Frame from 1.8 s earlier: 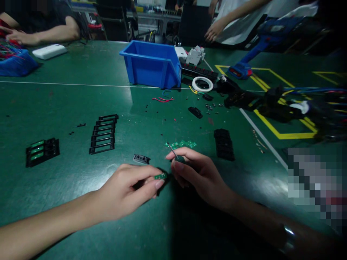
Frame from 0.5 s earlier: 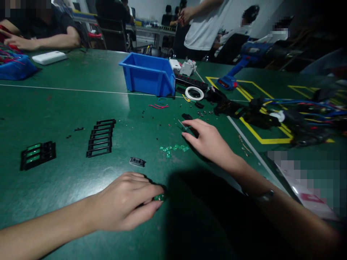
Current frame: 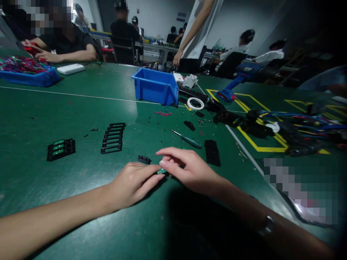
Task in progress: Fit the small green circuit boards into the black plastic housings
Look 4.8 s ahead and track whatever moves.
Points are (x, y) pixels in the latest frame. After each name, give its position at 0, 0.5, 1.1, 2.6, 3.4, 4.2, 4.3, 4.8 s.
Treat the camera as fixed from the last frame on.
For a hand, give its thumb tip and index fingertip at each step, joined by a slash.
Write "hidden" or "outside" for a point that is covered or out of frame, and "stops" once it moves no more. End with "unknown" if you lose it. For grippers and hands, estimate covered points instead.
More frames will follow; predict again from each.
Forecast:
small green circuit board: (162, 171) (153, 161) (163, 153) (158, 154) (156, 155) stops
left hand: (161, 179)/(164, 176) (155, 167)/(158, 170) (154, 171)/(149, 153) (151, 161)/(157, 155) (151, 160)/(153, 157) (152, 162)/(155, 158) stops
right hand: (162, 163)/(157, 156) (154, 156)/(152, 158) (166, 152)/(164, 151) (163, 154)/(158, 152) (162, 154)/(160, 155) (161, 157)/(157, 160) (162, 156)/(157, 160) (162, 156)/(158, 163)

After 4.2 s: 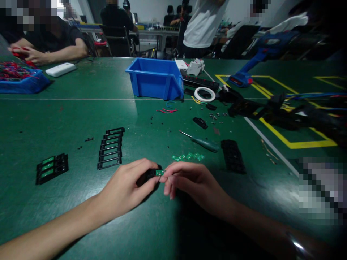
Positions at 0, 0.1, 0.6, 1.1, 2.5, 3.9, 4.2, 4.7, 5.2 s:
small green circuit board: (160, 173) (160, 173) (160, 173) (160, 175) (160, 177) (160, 177) (158, 176) (159, 176) (160, 182)
black plastic housing: (153, 173) (153, 174) (154, 174) (154, 175) (157, 177) (157, 177) (157, 176) (157, 177) (159, 183)
left hand: (158, 179)/(161, 173) (159, 180)/(160, 173) (157, 178)/(162, 173) (158, 180)/(164, 173) (159, 183)/(166, 175) (159, 184)/(166, 176) (157, 181)/(162, 172) (157, 183)/(154, 177) (161, 193)/(152, 189)
right hand: (169, 177)/(165, 181) (170, 176)/(164, 181) (171, 176)/(166, 186) (170, 177)/(168, 189) (169, 181)/(168, 192) (172, 178)/(167, 180) (169, 176)/(169, 178) (165, 182)/(166, 179) (160, 192)/(162, 180)

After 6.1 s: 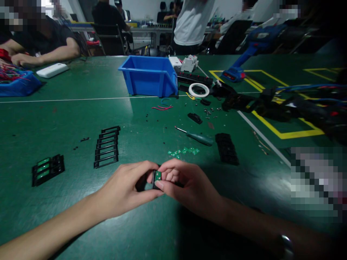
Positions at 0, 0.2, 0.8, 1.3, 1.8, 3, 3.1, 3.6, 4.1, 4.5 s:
left hand: (161, 193)/(160, 176) (162, 194)/(156, 179) (161, 193)/(157, 179) (160, 192)/(158, 179) (160, 194)/(159, 178) (161, 191)/(160, 177) (161, 191)/(160, 177) (160, 190)/(159, 176) (157, 186)/(164, 167) (155, 182)/(163, 170)
right hand: (157, 184)/(157, 178) (157, 188)/(155, 177) (158, 188)/(155, 178) (158, 189)/(155, 178) (159, 188)/(156, 179) (159, 187)/(156, 177) (159, 187)/(156, 177) (160, 188)/(157, 175) (163, 171)/(160, 162) (163, 168)/(159, 164)

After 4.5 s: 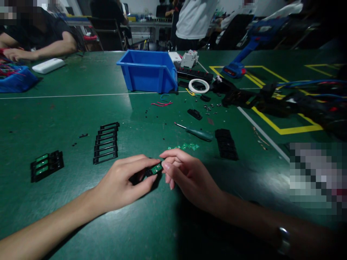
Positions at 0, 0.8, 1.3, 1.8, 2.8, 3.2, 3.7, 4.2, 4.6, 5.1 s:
small green circuit board: (157, 169) (161, 176) (163, 175) (161, 174) (159, 174) (161, 172) (160, 176) (159, 177) (160, 181) (162, 187)
black plastic housing: (155, 170) (159, 176) (162, 176) (160, 176) (159, 176) (160, 174) (157, 176) (158, 177) (160, 181) (160, 186)
left hand: (155, 176)/(162, 165) (157, 183)/(170, 171) (157, 176)/(171, 172) (158, 171)/(171, 178) (157, 171)/(164, 183) (159, 172)/(167, 175) (162, 180)/(174, 168) (160, 185)/(175, 171) (162, 190)/(176, 176) (161, 195)/(173, 181)
right hand: (163, 163)/(159, 160) (165, 165)/(156, 164) (163, 166)/(156, 163) (162, 166)/(155, 163) (162, 167)/(154, 164) (163, 165)/(156, 164) (163, 170)/(155, 165) (162, 185)/(151, 168) (164, 191)/(150, 168) (166, 198)/(149, 167)

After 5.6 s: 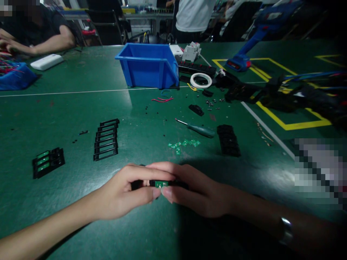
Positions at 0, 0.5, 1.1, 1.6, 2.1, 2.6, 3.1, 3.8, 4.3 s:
small green circuit board: (162, 184) (162, 182) (162, 181) (161, 183) (160, 180) (161, 177) (161, 175) stops
black plastic housing: (160, 183) (161, 182) (161, 181) (160, 182) (159, 179) (159, 177) (159, 175) stops
left hand: (162, 193)/(175, 181) (160, 190)/(176, 181) (161, 189)/(178, 177) (163, 191)/(180, 186) (159, 186)/(174, 173) (161, 182)/(173, 175) (160, 179)/(172, 173) (158, 174)/(167, 172) (156, 173)/(164, 172)
right hand: (166, 195)/(145, 171) (165, 192)/(144, 172) (166, 192)/(145, 171) (168, 184)/(145, 172) (166, 177)/(150, 167) (168, 176)/(153, 162) (167, 174)/(154, 161) (167, 169)/(151, 162) (164, 172)/(150, 166)

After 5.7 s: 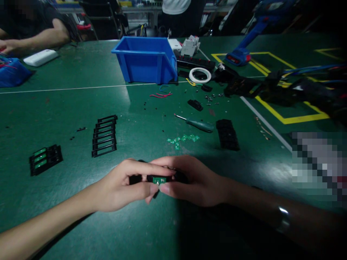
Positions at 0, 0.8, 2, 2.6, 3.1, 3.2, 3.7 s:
left hand: (159, 189)/(174, 174) (158, 184)/(176, 170) (158, 174)/(170, 179) (158, 174)/(172, 171) (159, 173)/(169, 174) (159, 173)/(170, 173) (157, 176)/(171, 172)
right hand: (162, 192)/(145, 176) (165, 189)/(142, 167) (164, 191)/(143, 168) (163, 189)/(144, 167) stops

